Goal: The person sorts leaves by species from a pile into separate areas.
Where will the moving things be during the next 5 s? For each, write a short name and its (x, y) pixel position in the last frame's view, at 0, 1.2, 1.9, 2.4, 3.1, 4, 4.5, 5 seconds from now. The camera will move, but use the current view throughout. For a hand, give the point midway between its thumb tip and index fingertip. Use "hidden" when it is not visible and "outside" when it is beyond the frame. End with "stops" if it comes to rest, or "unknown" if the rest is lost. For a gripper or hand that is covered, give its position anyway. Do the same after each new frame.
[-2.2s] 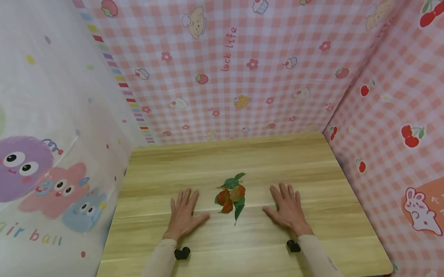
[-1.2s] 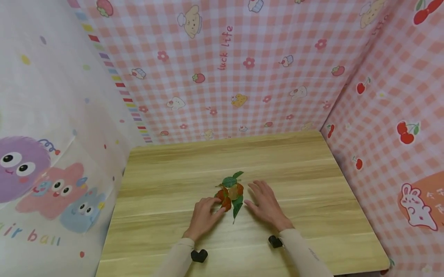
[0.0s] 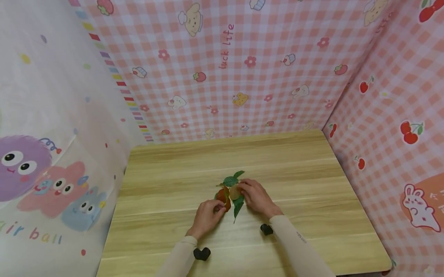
orange leaf: (227, 205) (202, 186) (190, 183) (187, 181) (187, 181) (183, 178) stops
orange leaf: (240, 189) (246, 197) stops
left hand: (224, 204) (200, 188) (188, 182) (185, 181) (184, 181) (180, 176) stops
right hand: (237, 186) (242, 190) (243, 190) stops

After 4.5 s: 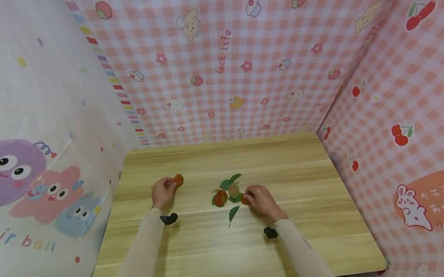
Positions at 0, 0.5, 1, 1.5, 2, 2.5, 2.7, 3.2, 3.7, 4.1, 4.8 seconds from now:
orange leaf: (245, 200) (245, 200) (245, 200) (246, 199) (245, 193) (235, 186) (230, 183) (217, 182) (205, 187) (194, 189) (194, 189)
right hand: (242, 195) (243, 194) (243, 195) (244, 194) (243, 188) (237, 180) (232, 178) (219, 179) (207, 183) (195, 185) (195, 185)

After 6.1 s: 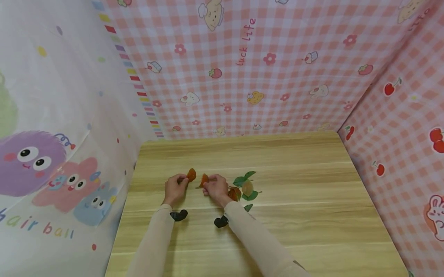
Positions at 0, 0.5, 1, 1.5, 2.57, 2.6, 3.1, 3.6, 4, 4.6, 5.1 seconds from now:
left hand: (189, 176) (189, 176) (189, 176) (189, 175) (188, 175) (188, 175) (185, 172) (211, 183) (228, 191) (231, 190) (235, 192)
right hand: (205, 180) (203, 179) (203, 179) (206, 177) (243, 183) (244, 185) (248, 191) (243, 191) (239, 189) (236, 186) (235, 186)

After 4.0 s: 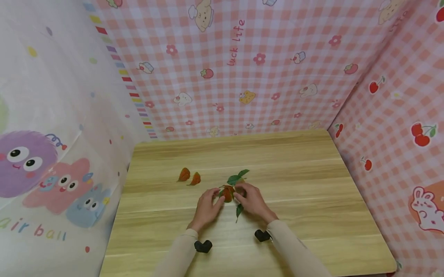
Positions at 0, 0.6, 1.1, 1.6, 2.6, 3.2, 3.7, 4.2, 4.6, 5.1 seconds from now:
orange leaf: (227, 195) (227, 195) (227, 194) (227, 194) (228, 192) (228, 192) (227, 194) (220, 197) (215, 198) (213, 198)
left hand: (222, 190) (226, 189) (229, 191) (230, 191) (230, 189) (229, 189) (224, 190) (217, 193) (213, 194) (211, 194)

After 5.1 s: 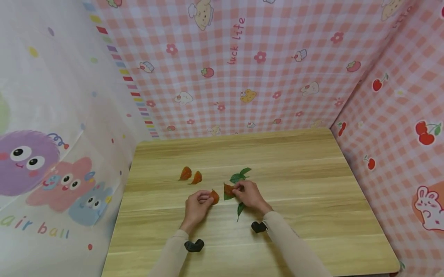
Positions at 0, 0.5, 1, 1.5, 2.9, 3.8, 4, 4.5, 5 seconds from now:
orange leaf: (214, 197) (211, 199) (208, 199) (196, 197) (179, 194) stops
left hand: (212, 193) (209, 195) (206, 195) (194, 194) (180, 190) stops

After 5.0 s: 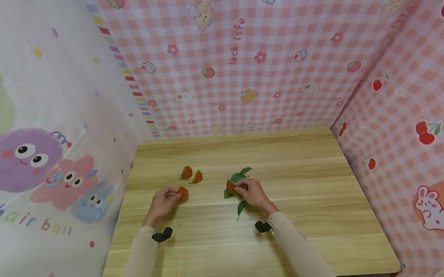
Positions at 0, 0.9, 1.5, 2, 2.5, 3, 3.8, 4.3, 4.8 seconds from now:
orange leaf: (232, 187) (232, 186) (233, 187) (231, 186) (221, 185) (206, 190) (199, 199) (200, 197) (195, 195)
right hand: (233, 186) (234, 186) (234, 186) (233, 185) (223, 182) (209, 184) (199, 190) (201, 196) (197, 193)

